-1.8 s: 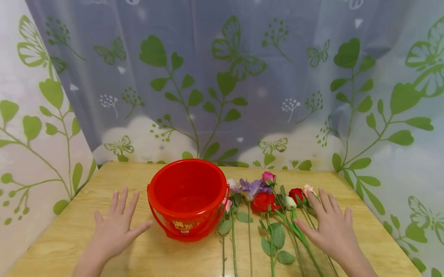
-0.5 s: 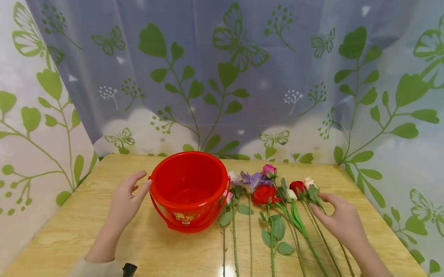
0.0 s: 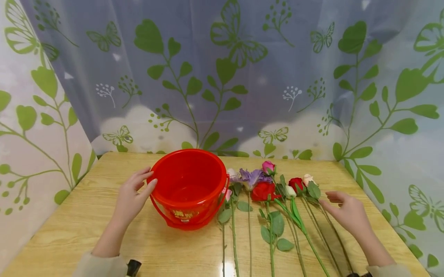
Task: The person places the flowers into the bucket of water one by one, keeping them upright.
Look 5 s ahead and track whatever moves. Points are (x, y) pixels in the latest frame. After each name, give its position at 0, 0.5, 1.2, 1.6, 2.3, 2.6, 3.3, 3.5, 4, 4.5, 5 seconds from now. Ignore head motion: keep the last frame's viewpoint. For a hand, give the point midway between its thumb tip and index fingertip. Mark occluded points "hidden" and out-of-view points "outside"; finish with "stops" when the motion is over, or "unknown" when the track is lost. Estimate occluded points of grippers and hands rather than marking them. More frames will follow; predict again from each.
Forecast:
peach rose: (322, 206) (322, 206) (321, 205) (321, 205) (326, 196) (330, 186) (319, 168) (315, 164) (304, 147) (291, 123) (268, 116)
right hand: (316, 194) (319, 200) (320, 209) (320, 212) (325, 205) (328, 196) (312, 178) (306, 174) (292, 156) (280, 131) (257, 123)

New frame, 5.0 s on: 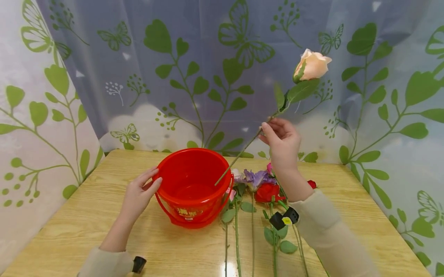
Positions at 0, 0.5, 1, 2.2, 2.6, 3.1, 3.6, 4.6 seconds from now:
peach rose: (273, 117) (244, 132) (225, 147) (210, 155) (212, 154) (204, 153) stops
right hand: (263, 124) (236, 139) (220, 152) (208, 163) (213, 157) (216, 154) (223, 158) (262, 183)

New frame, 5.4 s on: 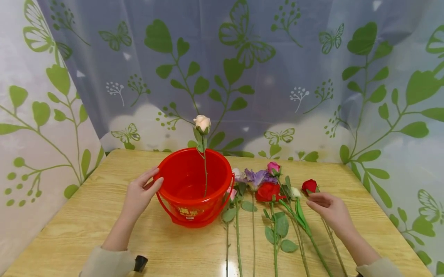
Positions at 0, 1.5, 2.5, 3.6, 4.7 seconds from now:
small red rose: (322, 216) (322, 216) (321, 216) (325, 203) (335, 174)
right hand: (303, 195) (321, 211) (316, 218) (317, 207) (327, 183)

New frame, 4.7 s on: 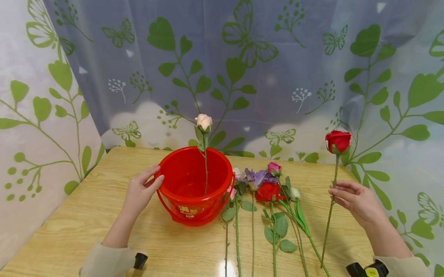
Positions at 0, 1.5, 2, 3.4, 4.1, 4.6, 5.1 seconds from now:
small red rose: (336, 175) (306, 145) (305, 132) (254, 131) (235, 147) (230, 151) (226, 154)
right hand: (327, 184) (297, 152) (294, 138) (249, 136) (232, 150) (227, 155) (224, 158)

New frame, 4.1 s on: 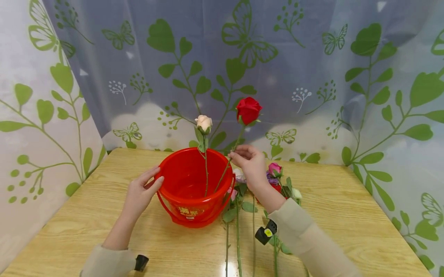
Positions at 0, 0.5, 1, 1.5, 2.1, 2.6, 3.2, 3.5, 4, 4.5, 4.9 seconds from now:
small red rose: (234, 147) (230, 151) (226, 154) (225, 153) (222, 151) (211, 153) stops
right hand: (232, 151) (227, 155) (223, 158) (224, 154) (223, 148) (223, 148) (224, 157) (229, 163) (240, 170) (254, 176) (268, 182)

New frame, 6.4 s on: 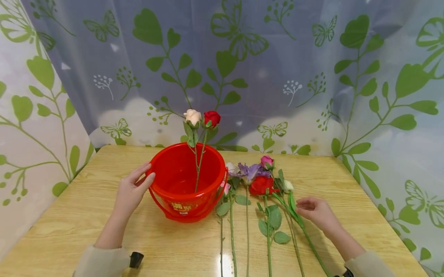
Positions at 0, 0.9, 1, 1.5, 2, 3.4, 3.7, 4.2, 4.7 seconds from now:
white tulip: (302, 225) (302, 225) (302, 225) (303, 226) (303, 227) (309, 212) (312, 205) (306, 197) (300, 181)
right hand: (292, 202) (299, 221) (299, 223) (301, 230) (303, 233) (308, 216) (309, 209) (301, 200) (294, 188)

